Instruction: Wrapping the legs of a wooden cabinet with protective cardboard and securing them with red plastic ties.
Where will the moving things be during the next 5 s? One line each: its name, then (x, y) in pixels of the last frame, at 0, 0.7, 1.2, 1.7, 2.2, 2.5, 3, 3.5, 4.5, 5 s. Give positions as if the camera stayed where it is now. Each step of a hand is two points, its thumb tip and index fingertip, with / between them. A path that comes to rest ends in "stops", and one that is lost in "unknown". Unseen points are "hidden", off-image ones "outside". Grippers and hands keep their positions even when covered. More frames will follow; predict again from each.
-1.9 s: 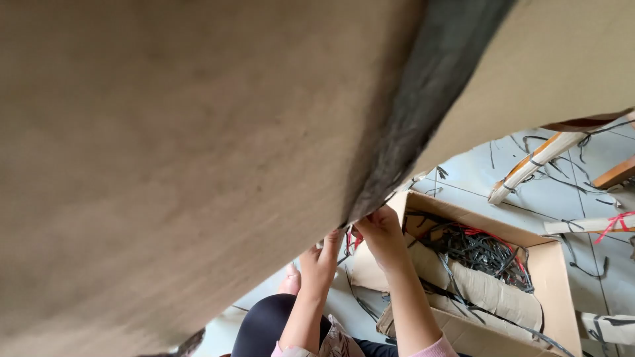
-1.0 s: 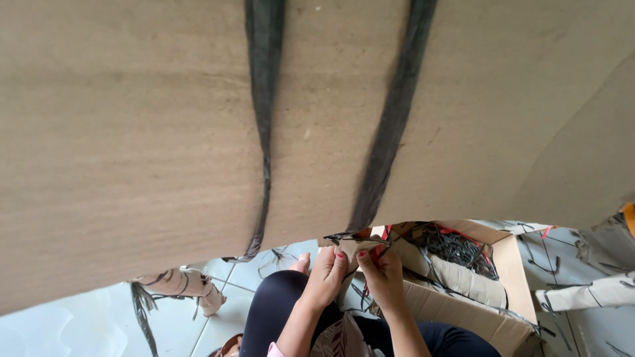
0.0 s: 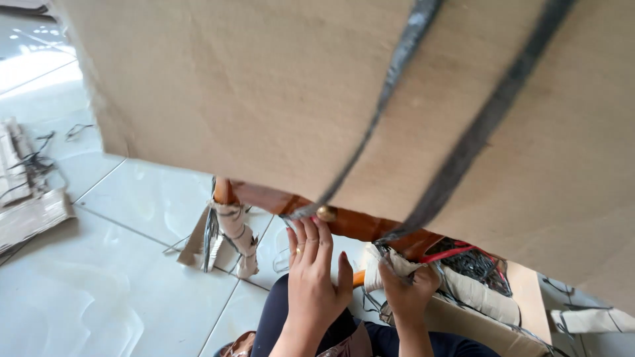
corrugated cardboard wrap piece: (377, 265) (401, 229) (418, 240) (436, 252) (420, 233) stops
grey plastic tie: (389, 262) (410, 252) (451, 272) (474, 277) (455, 280) (493, 297) (487, 264) (505, 292) (450, 268) (444, 252)
red plastic tie: (442, 255) (472, 235) (475, 260) (490, 268) (462, 263) (392, 294) stops
left hand: (343, 257)/(321, 219) (371, 205)/(361, 162) (405, 227)/(401, 231) (423, 238)/(416, 234) (410, 223)/(403, 228) (409, 225)/(403, 230) (409, 225)/(402, 230) (411, 225)/(404, 230) (415, 229)/(407, 229) (415, 224)/(410, 223)
right hand: (385, 257)/(387, 262) (412, 219)/(414, 226) (434, 244)/(434, 245) (451, 252)/(454, 277) (434, 263)/(446, 240) (453, 263)/(440, 262) (473, 267)/(469, 265) (493, 265)/(490, 256) (433, 239)/(426, 236) (417, 232)/(433, 214)

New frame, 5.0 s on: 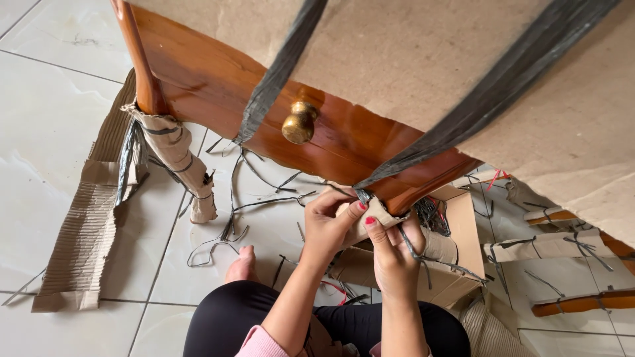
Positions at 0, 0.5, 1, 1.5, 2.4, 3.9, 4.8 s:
corrugated cardboard wrap piece: (369, 219) (378, 211) (382, 210) stops
grey plastic tie: (405, 240) (388, 244) (397, 258) (409, 245) (395, 240) (378, 241) (395, 236)
left hand: (365, 204)/(359, 203) (355, 214)/(355, 215) (376, 234)/(386, 230) (396, 238)/(404, 227) (383, 233)/(391, 230) (373, 235)/(378, 242) (384, 221)/(380, 233)
right hand: (371, 221)/(388, 191) (371, 214)/(390, 200) (398, 239)/(389, 245) (400, 257)/(403, 253) (398, 245)/(398, 245) (422, 247)/(415, 248) (438, 208)/(426, 209)

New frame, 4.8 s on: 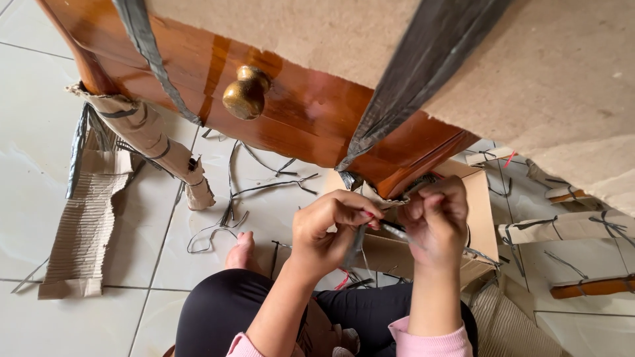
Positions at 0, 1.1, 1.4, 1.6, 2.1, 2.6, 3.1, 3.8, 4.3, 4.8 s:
grey plastic tie: (389, 226) (398, 220) (402, 210) (404, 211) (395, 210) (392, 211) (387, 210) (388, 208) (383, 211) (385, 219)
left hand: (374, 210)/(369, 224) (376, 216)/(391, 219) (383, 221)/(392, 220) (382, 223)/(395, 222) (368, 223)/(395, 221) (376, 215)/(381, 209) (369, 231)/(365, 224) (380, 218)/(371, 199) (375, 217)/(351, 230) (367, 226)/(339, 250)
right hand: (440, 193)/(426, 194) (420, 229)/(411, 225) (431, 256)/(440, 233) (417, 256)/(431, 235) (403, 235)/(403, 224) (401, 226)/(393, 226) (395, 216)/(393, 215) (395, 226)/(393, 225) (393, 225)/(389, 220) (414, 214)/(410, 215)

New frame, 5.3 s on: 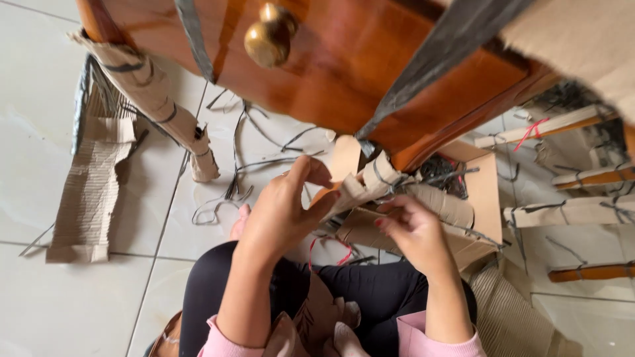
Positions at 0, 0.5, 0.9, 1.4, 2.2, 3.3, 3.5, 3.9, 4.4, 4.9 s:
red plastic tie: (331, 242) (313, 252) (324, 237) (344, 235) (341, 171) (365, 226) (376, 218) (359, 222) (356, 204) (347, 208)
left hand: (330, 197)/(322, 178) (312, 232)/(316, 231) (318, 232)/(310, 226) (309, 228)/(315, 234) (345, 196)/(337, 192) (356, 214)/(360, 212) (355, 214)/(367, 210) (361, 218)/(370, 211) (352, 198)/(354, 198) (333, 198)/(326, 214)
right hand: (381, 220)/(384, 206) (323, 256)/(309, 247) (328, 242)/(330, 245) (361, 236)/(354, 235) (401, 196)/(394, 187) (367, 236)/(368, 236) (369, 244)/(366, 244) (364, 227)/(375, 208) (374, 219)/(359, 216) (370, 218)/(362, 220)

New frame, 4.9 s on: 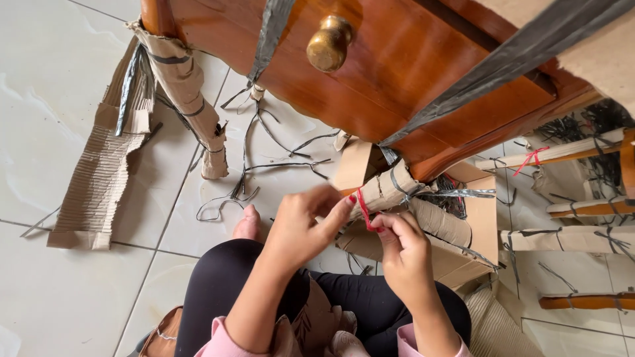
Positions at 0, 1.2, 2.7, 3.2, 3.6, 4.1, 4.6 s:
red plastic tie: (365, 211) (349, 203) (368, 204) (361, 196) (365, 199) (369, 205) (369, 205)
left hand: (350, 202)/(341, 217) (344, 195)/(350, 203) (372, 206)/(374, 209) (362, 198)/(366, 197) (359, 217)/(356, 182) (363, 215)/(343, 181) (363, 214)/(342, 194)
right hand: (382, 224)/(374, 226) (407, 202)/(407, 213) (391, 217)/(384, 215) (387, 218)/(377, 208) (381, 209)/(369, 209) (374, 214)/(374, 217) (375, 216)/(375, 212)

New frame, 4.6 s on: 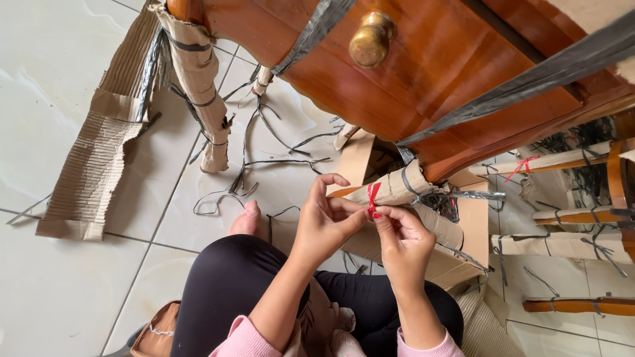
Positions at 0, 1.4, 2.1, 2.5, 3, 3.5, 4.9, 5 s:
red plastic tie: (372, 202) (390, 208) (393, 210) (386, 218) (377, 195) (374, 197) (377, 207) (377, 207)
left hand: (367, 211)/(346, 190) (374, 203)/(374, 206) (377, 205)/(378, 210) (375, 207)/(380, 207) (366, 207)/(365, 198) (364, 212)/(363, 211) (373, 219)/(354, 185) (372, 220)/(355, 187)
right hand: (378, 213)/(378, 210) (381, 211)/(394, 208) (389, 210)/(387, 219) (387, 205)/(381, 211) (379, 201)/(375, 205) (380, 202)/(377, 203) (376, 215)/(379, 216) (372, 215)/(378, 215)

